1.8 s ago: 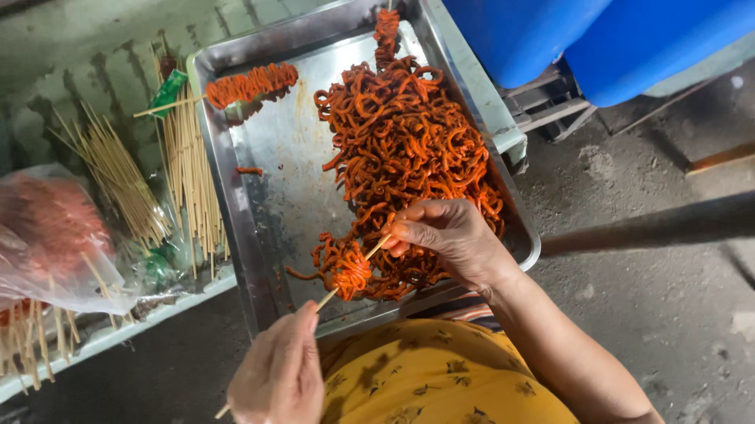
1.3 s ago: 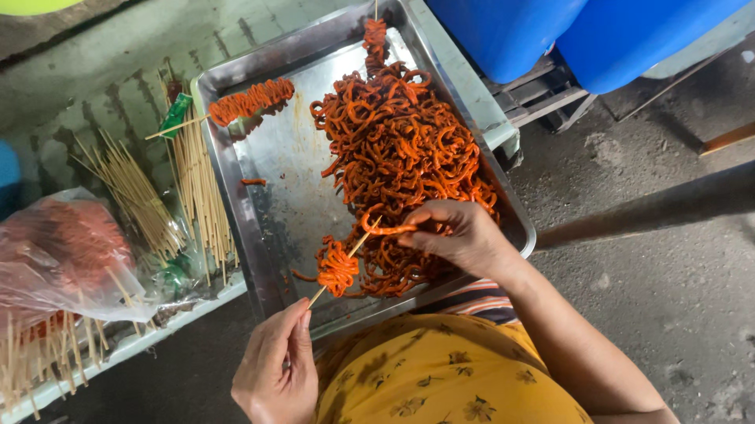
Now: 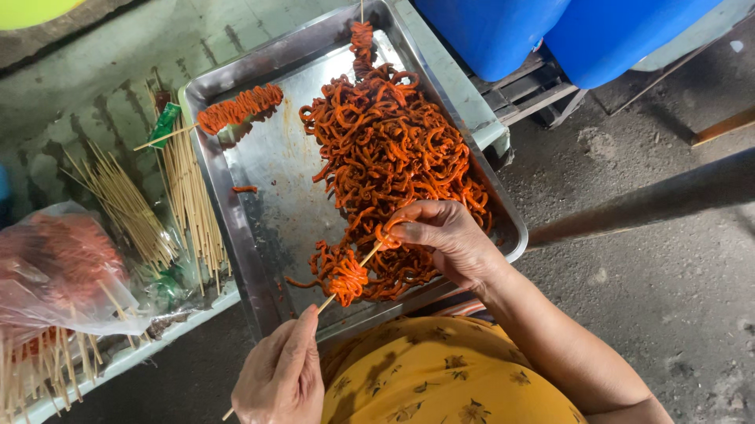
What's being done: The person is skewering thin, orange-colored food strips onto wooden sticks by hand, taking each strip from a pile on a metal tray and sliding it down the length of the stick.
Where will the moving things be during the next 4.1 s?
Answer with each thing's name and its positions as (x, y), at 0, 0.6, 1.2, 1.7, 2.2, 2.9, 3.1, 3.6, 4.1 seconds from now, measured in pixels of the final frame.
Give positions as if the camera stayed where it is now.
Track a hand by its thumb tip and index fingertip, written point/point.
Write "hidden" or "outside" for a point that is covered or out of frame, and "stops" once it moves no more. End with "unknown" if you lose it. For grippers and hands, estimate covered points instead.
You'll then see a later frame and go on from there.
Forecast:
orange food strip: (388, 236) (384, 229) (383, 236) (378, 241) (370, 235) (389, 239) (386, 235) (387, 233) (386, 242)
left hand: (312, 331)/(309, 311) (311, 323)/(305, 308) (309, 327)/(305, 309) (306, 321)/(301, 308) (306, 318)/(301, 302) (320, 324)/(316, 308) (319, 324)/(312, 308) (312, 327)/(307, 309) (309, 346)/(305, 312)
right hand: (405, 229)/(398, 221) (409, 216)/(398, 220) (405, 220)/(386, 225) (395, 239)/(385, 240) (420, 213)/(407, 219) (414, 210)/(398, 209) (413, 218)/(401, 217) (410, 224)/(398, 222) (409, 235)/(400, 236)

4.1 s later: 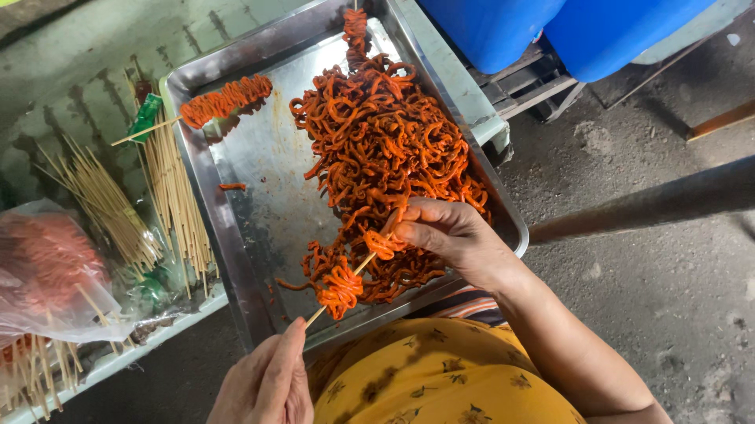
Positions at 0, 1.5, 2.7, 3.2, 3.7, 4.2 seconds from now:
orange food strip: (383, 240) (384, 249) (378, 235) (372, 231) (384, 234) (366, 235)
left hand: (306, 347)/(301, 313) (296, 347)/(291, 324) (304, 325)/(293, 307) (303, 334)/(294, 311) (310, 325)/(300, 307) (306, 318)/(297, 303)
right hand: (407, 233)/(398, 234) (414, 206)/(397, 211) (402, 222)/(398, 210) (395, 229)/(394, 217) (398, 227)/(396, 215) (386, 229)/(372, 228)

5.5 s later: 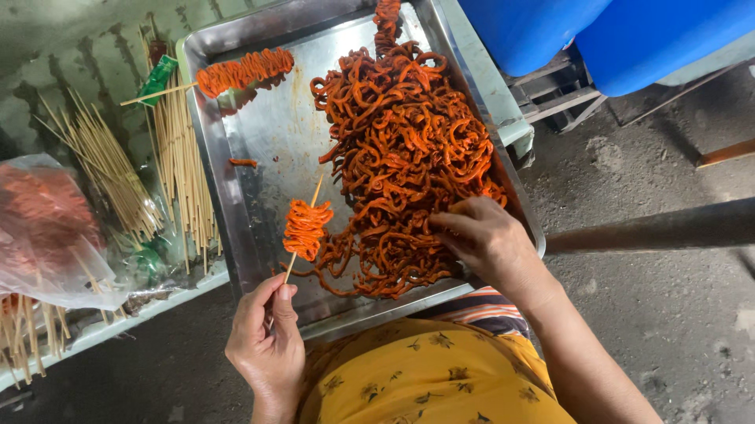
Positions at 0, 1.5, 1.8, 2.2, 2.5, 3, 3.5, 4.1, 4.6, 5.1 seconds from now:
wooden skewer threaded with orange strips: (302, 236) (305, 237) (303, 239) (302, 237) (301, 238) (302, 243) (316, 247) (316, 246) (323, 249) (340, 254)
clump of orange food strips: hidden hidden (377, 213) (397, 175) (411, 129) hidden hidden hidden hidden hidden
left hand: (285, 288)/(278, 277) (286, 290)/(281, 278) (286, 292)/(281, 281) (286, 294)/(282, 280) (283, 294)/(277, 281) (283, 297)/(275, 285) (293, 296)/(285, 284) (291, 299)/(284, 285) (292, 302)/(284, 290) (307, 303)/(301, 289)
right hand: (441, 239)/(438, 217) (371, 209)/(375, 204) (366, 206)/(383, 199) (401, 142)/(397, 167) (448, 107)/(418, 117) (451, 290)/(436, 263) (433, 226)/(426, 208) (431, 228)/(425, 208) (447, 229)/(430, 205) (469, 205)/(463, 191)

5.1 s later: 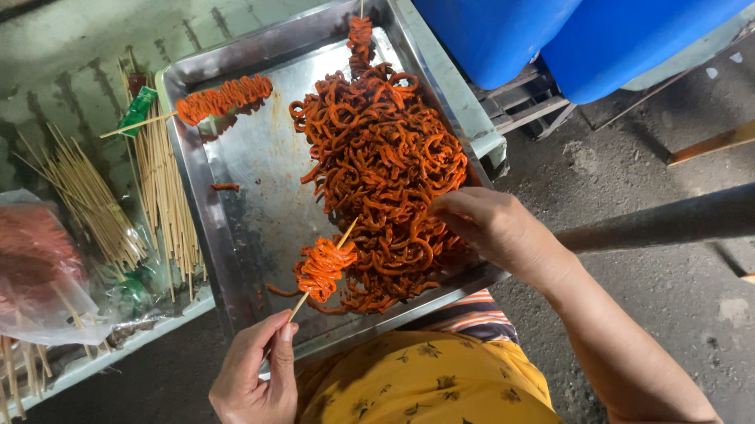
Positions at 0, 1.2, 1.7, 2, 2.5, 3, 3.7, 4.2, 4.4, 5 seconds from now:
wooden skewer threaded with orange strips: (320, 274) (346, 282) (347, 284) (341, 283) (343, 282) (346, 282) (325, 278) (343, 278) (345, 279) (345, 284)
orange food strip: (432, 214) (396, 231) (389, 232) (382, 231) (383, 236) (390, 239) (382, 234) (388, 228) (388, 230) (388, 235)
left hand: (288, 326)/(281, 312) (309, 329)/(304, 312) (311, 347)/(307, 319) (305, 336)/(299, 315) (306, 337)/(301, 316) (311, 337)/(305, 317) (290, 327)/(282, 314) (303, 326)/(298, 312) (306, 327)/(299, 312) (304, 338)/(299, 318)
right hand: (442, 220)/(435, 206) (406, 216)/(397, 208) (398, 228)/(393, 219) (405, 232)/(386, 212) (403, 232)/(402, 222) (402, 231)/(396, 220) (413, 240)/(415, 228) (410, 222)/(405, 208) (410, 224)/(404, 210) (408, 229)/(404, 216)

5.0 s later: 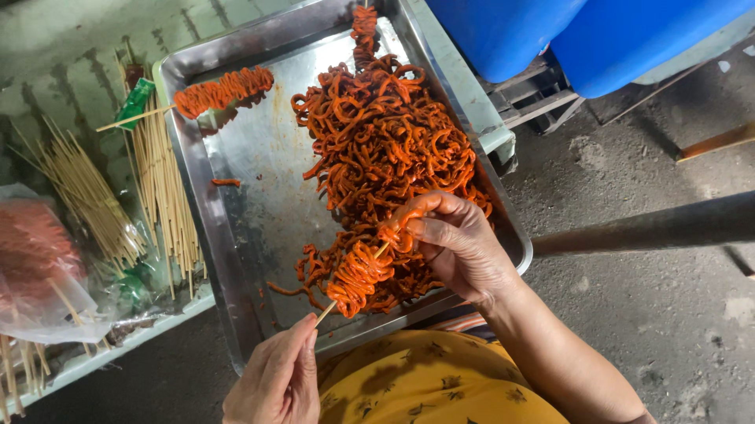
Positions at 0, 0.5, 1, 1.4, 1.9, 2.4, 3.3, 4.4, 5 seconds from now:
wooden skewer threaded with orange strips: (353, 283) (347, 281) (352, 278) (351, 281) (361, 277) (325, 268) (351, 271) stops
orange food strip: (398, 233) (392, 231) (395, 230) (393, 237) (389, 248) (377, 235) (392, 230) (388, 226) (381, 235)
left hand: (312, 336)/(306, 317) (305, 337)/(299, 318) (308, 333)/(303, 315) (306, 335)/(300, 315) (318, 333)/(313, 309) (288, 323)/(277, 308) (306, 329)/(299, 310) (308, 325)/(302, 305) (308, 322)/(300, 306)
right hand: (418, 227)/(414, 213) (417, 228)/(401, 210) (417, 224)/(417, 214) (414, 239)/(410, 227) (401, 241)/(397, 227) (417, 256)/(417, 240) (416, 222)/(408, 215) (418, 215)/(407, 210) (403, 226)/(385, 231)

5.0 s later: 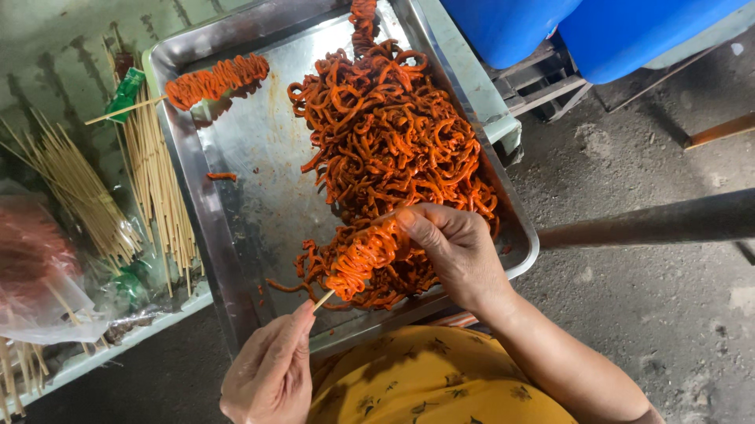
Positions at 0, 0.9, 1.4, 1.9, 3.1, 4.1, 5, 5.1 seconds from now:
wooden skewer threaded with orange strips: (355, 266) (370, 249) (375, 247) (366, 259) (357, 265) (352, 268) (346, 275) (344, 272)
orange food strip: (385, 231) (397, 221) (401, 220) (397, 220) (387, 230) (407, 222) (400, 224) (400, 224)
left hand: (310, 319)/(302, 303) (328, 305)/(320, 290) (334, 306)/(326, 292) (331, 304)/(321, 291) (328, 316)/(319, 296) (318, 318)/(311, 302) (308, 328)/(299, 309) (306, 330)/(301, 309)
right hand: (408, 222)/(390, 226) (371, 262)/(367, 221) (361, 273)/(361, 226) (385, 243)/(382, 207) (407, 220)/(396, 225) (427, 213)/(426, 200) (423, 224)/(416, 206) (425, 215)/(414, 202)

